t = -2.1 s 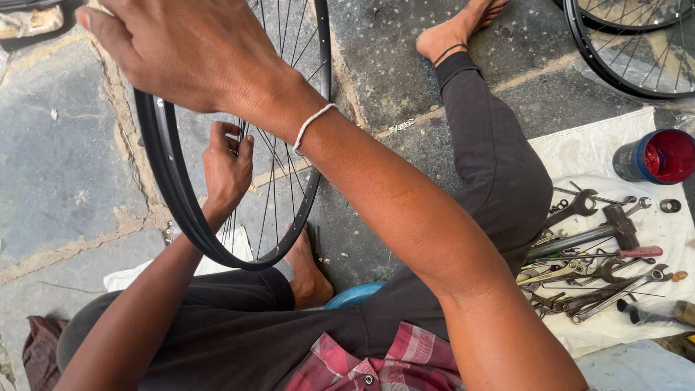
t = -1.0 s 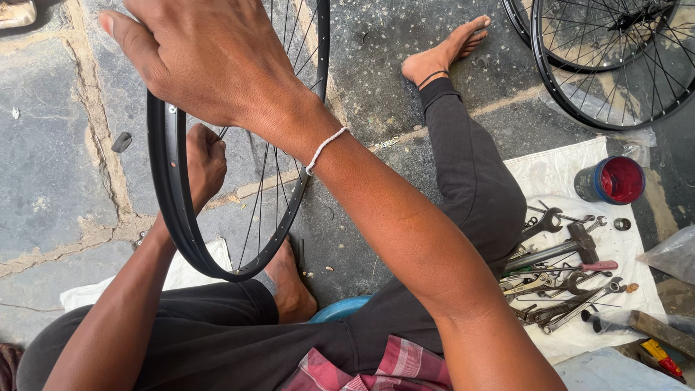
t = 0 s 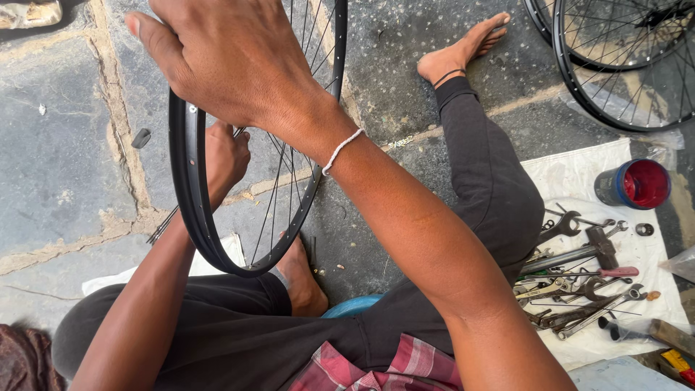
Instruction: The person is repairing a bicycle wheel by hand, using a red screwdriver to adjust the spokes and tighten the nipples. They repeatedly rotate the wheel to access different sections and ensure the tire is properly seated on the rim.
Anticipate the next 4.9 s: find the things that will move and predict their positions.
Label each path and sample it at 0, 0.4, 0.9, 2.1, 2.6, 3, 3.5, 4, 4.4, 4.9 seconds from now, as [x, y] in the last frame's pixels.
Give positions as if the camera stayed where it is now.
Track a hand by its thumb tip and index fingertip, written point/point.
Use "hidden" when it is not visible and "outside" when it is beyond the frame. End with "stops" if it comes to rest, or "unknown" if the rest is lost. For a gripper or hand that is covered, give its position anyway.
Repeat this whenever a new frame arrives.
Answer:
partly laced black bicycle wheel: [258, 109] [264, 106] [265, 105] [237, 100] [235, 111] [227, 111] [236, 107] [269, 107] [258, 100] [245, 97]
left hand: [246, 134]/[240, 126] [244, 134]/[236, 133] [242, 135]/[237, 141] [189, 63]/[215, 73] [267, 207]/[234, 174] [255, 196]/[228, 175] [271, 221]/[240, 174] [266, 203]/[234, 156] [232, 164]/[201, 90] [227, 140]/[181, 66]
right hand: [134, 22]/[162, 32] [149, 13]/[175, 38] [153, 24]/[163, 29] [121, 6]/[135, 17] [322, 158]/[322, 160] [295, 147]/[294, 143] [274, 158]/[275, 145] [285, 156]/[302, 150] [268, 155]/[267, 140] [265, 126]/[271, 124]

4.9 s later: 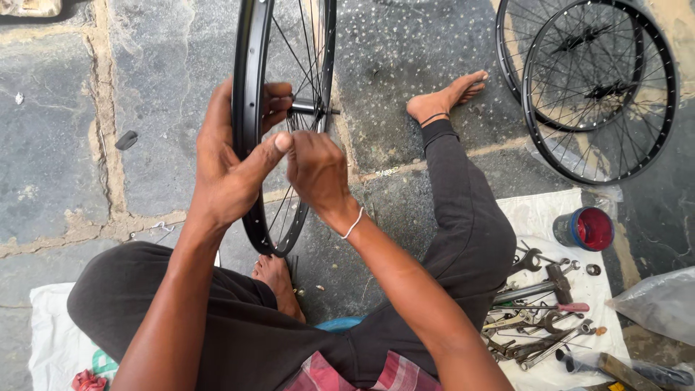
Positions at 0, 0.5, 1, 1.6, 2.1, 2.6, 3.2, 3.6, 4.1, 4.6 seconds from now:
partly laced black bicycle wheel: [291, 106] [294, 112] [282, 103] [268, 95] [242, 138] [213, 142] [209, 144] [265, 140] [309, 132] [308, 131]
left hand: [292, 136]/[259, 72] [302, 169]/[289, 131] [302, 185]/[274, 163] [305, 182]/[288, 150] [297, 189]/[281, 162] [290, 185]/[271, 157] [281, 184]/[266, 156] [241, 167]/[243, 139] [225, 183]/[229, 156] [230, 181]/[230, 158]
right hand: [292, 134]/[295, 134] [284, 136]/[280, 126] [386, 183]/[392, 175] [380, 181]/[387, 183] [362, 170]/[357, 169] [248, 149]/[228, 110] [259, 156]/[229, 113] [285, 175]/[267, 163] [244, 190]/[224, 175] [247, 180]/[230, 188]

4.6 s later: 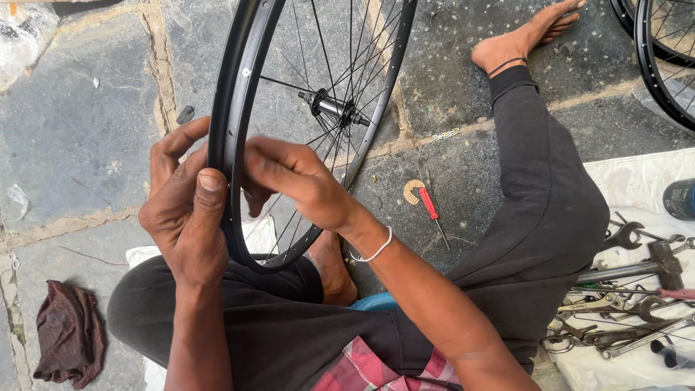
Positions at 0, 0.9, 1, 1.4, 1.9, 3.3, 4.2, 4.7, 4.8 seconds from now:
partly laced black bicycle wheel: [320, 109] [285, 136] [268, 128] [203, 141] [221, 145] [237, 150] [242, 152] stops
red-handled screwdriver: [431, 211] [436, 186] [438, 144] [260, 223] [177, 241] [121, 243] [156, 247] [127, 267] [143, 261]
small silver spoke nipple: hidden hidden hidden [260, 160] [204, 196] [210, 224] [223, 206] [207, 216] [218, 213]
left hand: [219, 179]/[225, 146] [269, 159]/[300, 172] [283, 155]/[302, 168] [276, 174]/[279, 125] [300, 164]/[295, 169] [313, 160]/[315, 170] [317, 168]/[325, 176] stops
right hand: [249, 171]/[232, 179] [430, 185]/[439, 172] [443, 145]/[458, 132] unknown

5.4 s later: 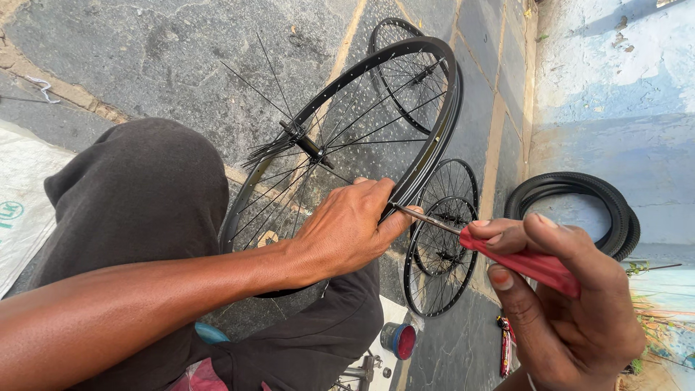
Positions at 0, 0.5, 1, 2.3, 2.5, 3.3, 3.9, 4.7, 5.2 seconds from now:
partly laced black bicycle wheel: [326, 148] [326, 150] [325, 148] [329, 149] [332, 149] [371, 149] [401, 146] [387, 156] [367, 148]
red-handled screwdriver: [489, 245] [493, 245] [486, 247] [505, 245] [510, 250] [274, 264] [247, 272] stops
left hand: [411, 213]/[381, 213] [410, 215]/[382, 217] [409, 216]/[388, 213] [412, 217]/[384, 214] [411, 215]/[386, 213] [338, 197]/[323, 169] [373, 201]/[378, 180] [389, 224]/[386, 200] [391, 219]/[394, 182]
right hand: [494, 270]/[547, 213] [493, 253]/[557, 202] [489, 263]/[538, 207] [496, 246]/[619, 202] [497, 239]/[622, 202] [276, 236]/[285, 235] [317, 223]/[321, 219] [414, 214]/[430, 191] [397, 216]/[404, 212]

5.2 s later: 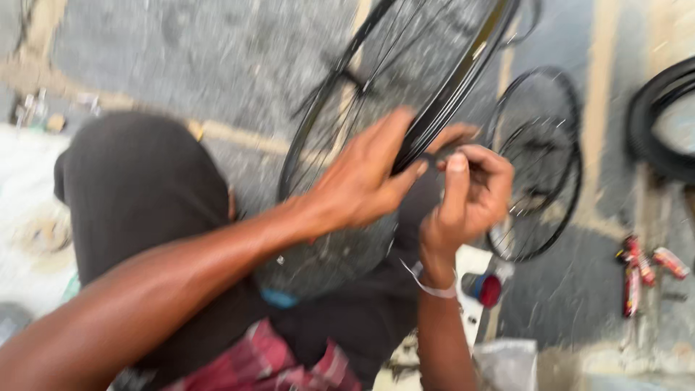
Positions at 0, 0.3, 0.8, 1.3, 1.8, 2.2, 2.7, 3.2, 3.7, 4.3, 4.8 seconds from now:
partly laced black bicycle wheel: [375, 87] [369, 121] [380, 144] [403, 144] [393, 107] [376, 83] [361, 79] [360, 76] [400, 100] stops
small silver spoke nipple: hidden hidden hidden hidden hidden [431, 147] [410, 145] hidden hidden hidden hidden
left hand: [424, 167]/[417, 120] [413, 155]/[408, 113] [386, 166]/[384, 132] [401, 168]/[406, 123] [408, 174]/[403, 129] [406, 178]/[399, 145] [405, 174]/[401, 141] [402, 159]/[396, 135] [329, 116]/[330, 83] [311, 115]/[310, 79] [312, 117]/[312, 83]
right hand: [441, 162]/[450, 156] [309, 237]/[309, 233] [296, 249]/[304, 227] [307, 267]/[301, 253] [310, 252]/[312, 235] [446, 153]/[439, 147] [418, 150]/[434, 104] [418, 140]/[438, 104] [361, 124]/[341, 113] [315, 123]/[303, 93] [323, 121]/[306, 110]

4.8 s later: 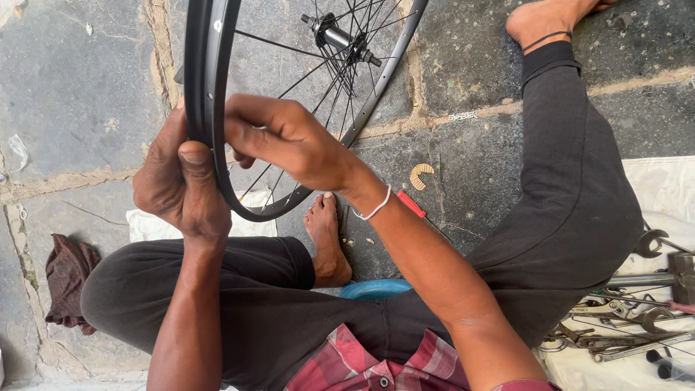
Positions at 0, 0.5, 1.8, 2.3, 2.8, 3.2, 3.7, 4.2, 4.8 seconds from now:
partly laced black bicycle wheel: [320, 43] [328, 43] hidden hidden [310, 43] [307, 60] [303, 59] [311, 61] [309, 63]
right hand: [227, 138]/[206, 137] [227, 143]/[216, 144] [476, 167]/[478, 162] [461, 169]/[459, 163] [409, 155]/[409, 148] [365, 82]/[373, 89] [365, 115]/[367, 118] [373, 109]/[377, 102] [373, 116]/[383, 106]

